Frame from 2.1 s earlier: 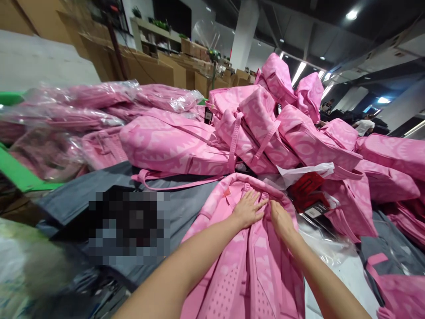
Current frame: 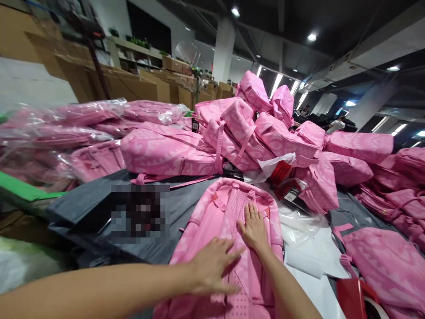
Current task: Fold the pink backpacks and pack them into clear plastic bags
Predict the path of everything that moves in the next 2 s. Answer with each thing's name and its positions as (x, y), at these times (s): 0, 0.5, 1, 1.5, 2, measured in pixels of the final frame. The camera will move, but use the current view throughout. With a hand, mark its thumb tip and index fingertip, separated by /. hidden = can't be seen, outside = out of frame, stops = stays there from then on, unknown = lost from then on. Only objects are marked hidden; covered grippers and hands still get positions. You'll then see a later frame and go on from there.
pink patterned backpack: (229, 253) (233, 236) (233, 226) (235, 232) (222, 253)
clear plastic bag: hidden hidden (299, 219) (293, 204) (270, 240)
left hand: (241, 288)/(246, 243) (248, 234)/(249, 213) (248, 233)/(249, 212) (249, 231)/(251, 210) (240, 247)/(236, 255)
right hand: (240, 216)/(246, 204) (277, 197)/(274, 197) (278, 190)/(281, 193) (304, 192)/(304, 198) (264, 316)/(259, 290)

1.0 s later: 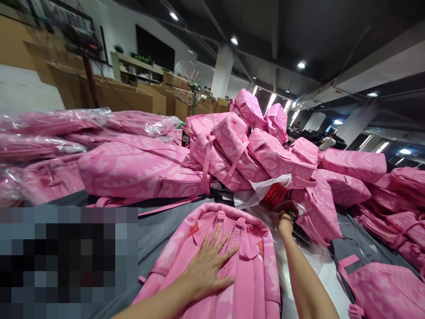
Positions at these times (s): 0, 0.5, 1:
pink patterned backpack: (216, 270) (218, 281) outside
clear plastic bag: (299, 253) (292, 241) (263, 306)
left hand: (234, 283)/(239, 248) (236, 279)/(240, 245) outside
right hand: (273, 215)/(277, 218) (305, 226)/(305, 233) outside

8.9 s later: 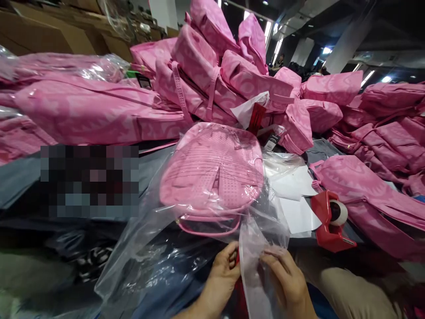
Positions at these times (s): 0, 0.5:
left hand: (260, 258)/(254, 251) (250, 275)/(258, 259)
right hand: (273, 267)/(258, 256) (257, 282)/(258, 245)

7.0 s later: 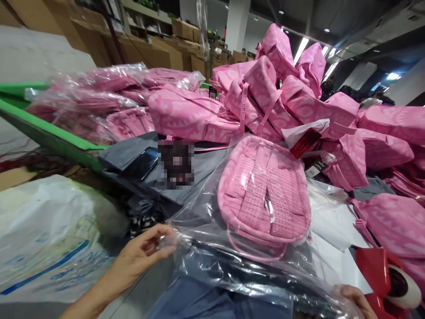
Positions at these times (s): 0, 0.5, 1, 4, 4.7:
clear plastic bag: (256, 222) (259, 212) (259, 212) (253, 199) (254, 208)
left hand: (174, 245)/(173, 237) (173, 218)/(182, 222) (255, 256)/(248, 231) (256, 228)/(250, 231) (258, 220)/(250, 232)

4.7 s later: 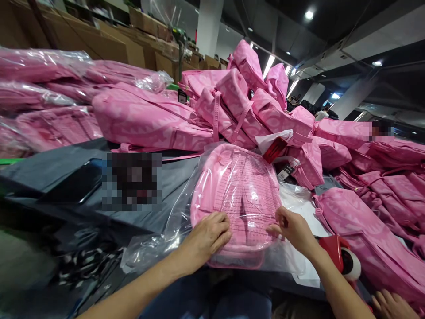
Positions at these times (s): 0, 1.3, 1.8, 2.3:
clear plastic bag: (229, 217) (238, 214) (228, 211) (227, 209)
left hand: (234, 229)/(225, 243) (210, 228)/(202, 237) (199, 229)/(204, 225) (199, 229)/(203, 227)

